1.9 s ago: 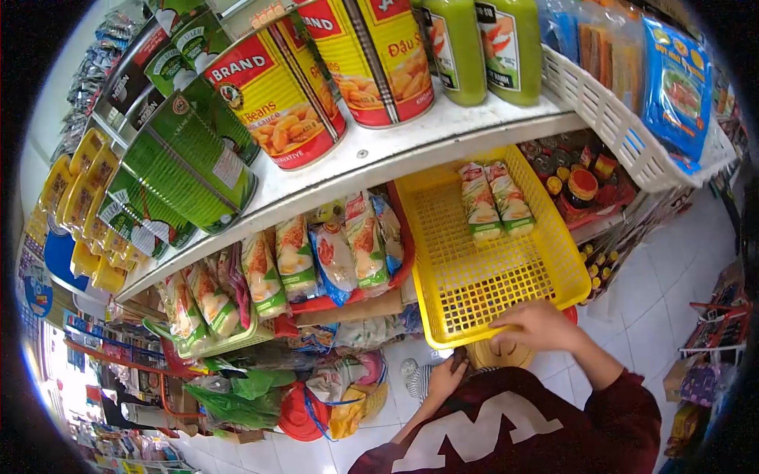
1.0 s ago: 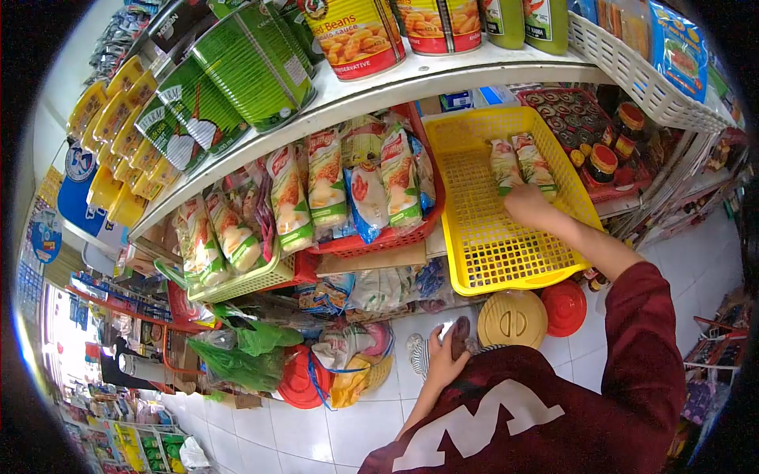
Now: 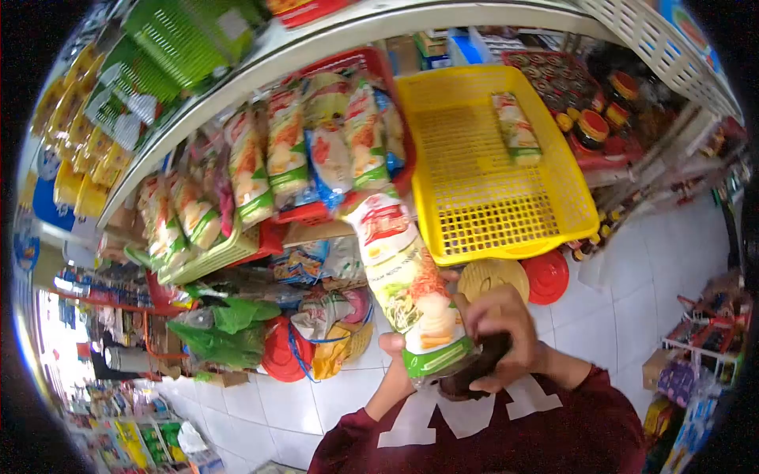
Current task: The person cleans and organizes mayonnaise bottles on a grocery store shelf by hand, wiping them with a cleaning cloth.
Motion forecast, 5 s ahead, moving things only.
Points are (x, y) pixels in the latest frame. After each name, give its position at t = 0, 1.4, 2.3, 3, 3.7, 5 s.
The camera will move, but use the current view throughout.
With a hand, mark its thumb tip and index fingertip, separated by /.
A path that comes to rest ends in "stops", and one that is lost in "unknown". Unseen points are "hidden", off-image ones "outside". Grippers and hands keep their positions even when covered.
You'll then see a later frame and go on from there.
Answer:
mayonnaise bottle in green and white wrapper: (406, 284) (469, 282) (419, 210) (412, 221) (480, 291) (349, 256)
brown cleaning cloth: (477, 365) (510, 210) (474, 279) (475, 286) (517, 208) (404, 312)
left hand: (396, 349)/(450, 272) (472, 336)/(458, 282) (476, 304)/(469, 265) (411, 240)/(412, 219) (463, 275)/(467, 267) (333, 283)/(350, 282)
right hand: (464, 386)/(471, 330) (496, 281)/(506, 213) (489, 314)/(483, 269) (501, 312)/(475, 241) (509, 260)/(505, 212) (409, 338)/(406, 274)

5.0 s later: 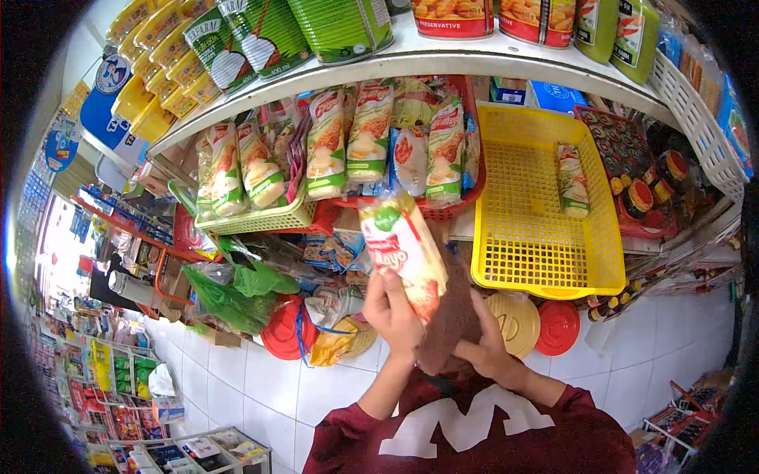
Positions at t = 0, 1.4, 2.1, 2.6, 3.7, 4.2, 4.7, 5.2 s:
mayonnaise bottle in green and white wrapper: (403, 255) (424, 128) (422, 135) stops
mayonnaise bottle in green and white wrapper: (573, 180) (573, 180) (573, 180) (573, 180) (573, 180) (579, 263) (566, 263) (587, 300)
brown cleaning cloth: (448, 318) (482, 347) (487, 341) (497, 329) (480, 341) (476, 343) (475, 343) (486, 348)
left hand: (393, 274)/(408, 278) (478, 150)/(466, 130) (503, 292)/(504, 289) (506, 279)/(524, 285) (488, 309)/(501, 305) (478, 313)/(489, 318) (475, 312)/(483, 319) (533, 304)/(533, 280)
right hand: (448, 342)/(458, 284) (492, 321)/(473, 324) (512, 329)/(516, 340) (528, 325)/(527, 336) (508, 350)/(510, 350) (558, 290)/(580, 282) (564, 291)/(581, 276) (616, 349)/(577, 306)

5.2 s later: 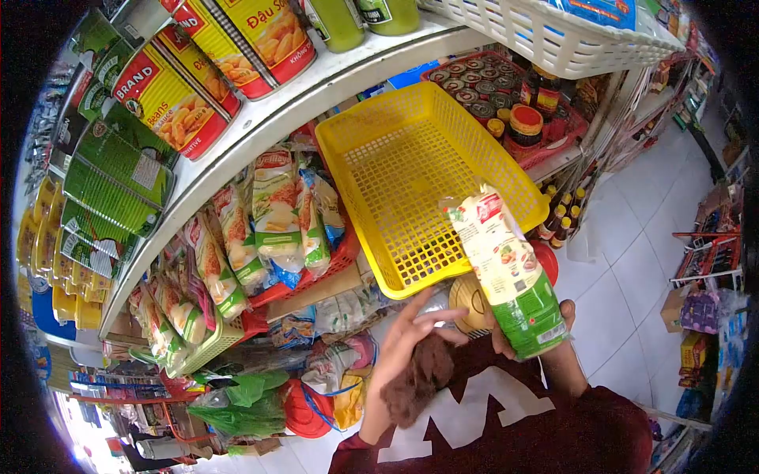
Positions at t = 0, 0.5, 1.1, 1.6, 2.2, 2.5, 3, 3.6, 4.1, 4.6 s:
mayonnaise bottle in green and white wrapper: (506, 273) (355, 332) (299, 363) (345, 418) outside (379, 455) (415, 408) (405, 390) (390, 441) outside
brown cleaning cloth: (417, 379) (438, 409) (437, 341) (429, 310) (429, 310) (429, 310) (429, 310) (425, 322) (396, 430) outside
left hand: (436, 323)/(437, 288) (362, 368)/(373, 321) (307, 395)/(307, 341) (330, 448)/(338, 417) outside (379, 459)/(390, 445) (434, 418)/(440, 407) (426, 405)/(430, 398) (408, 446)/(414, 433) outside
right hand: (562, 309)/(496, 288) (454, 324)/(438, 283) (458, 316)/(441, 316) (441, 369)/(431, 371) (517, 393)/(514, 392) (470, 387)/(470, 386) (462, 351)/(463, 349) (435, 330)/(435, 325) (415, 439)/(413, 438) outside

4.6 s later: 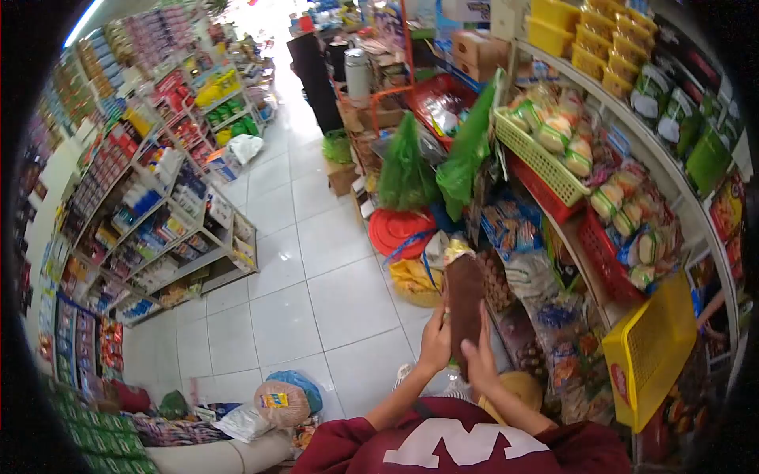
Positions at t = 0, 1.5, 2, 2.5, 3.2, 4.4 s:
mayonnaise bottle in green and white wrapper: (458, 278) (471, 337) (449, 270) (447, 272) (511, 296) outside
brown cleaning cloth: (465, 306) (479, 261) (486, 307) (428, 312) (483, 339) hidden
left hand: (458, 320)/(459, 302) (462, 375)/(451, 354) (448, 324)/(456, 332) (450, 346)/(457, 336) (482, 345)/(488, 352) outside/(517, 471)
right hand: (470, 335)/(488, 300) (511, 278)/(490, 259) (440, 344)/(448, 324) (448, 332)/(468, 295) (484, 367)/(524, 350) outside

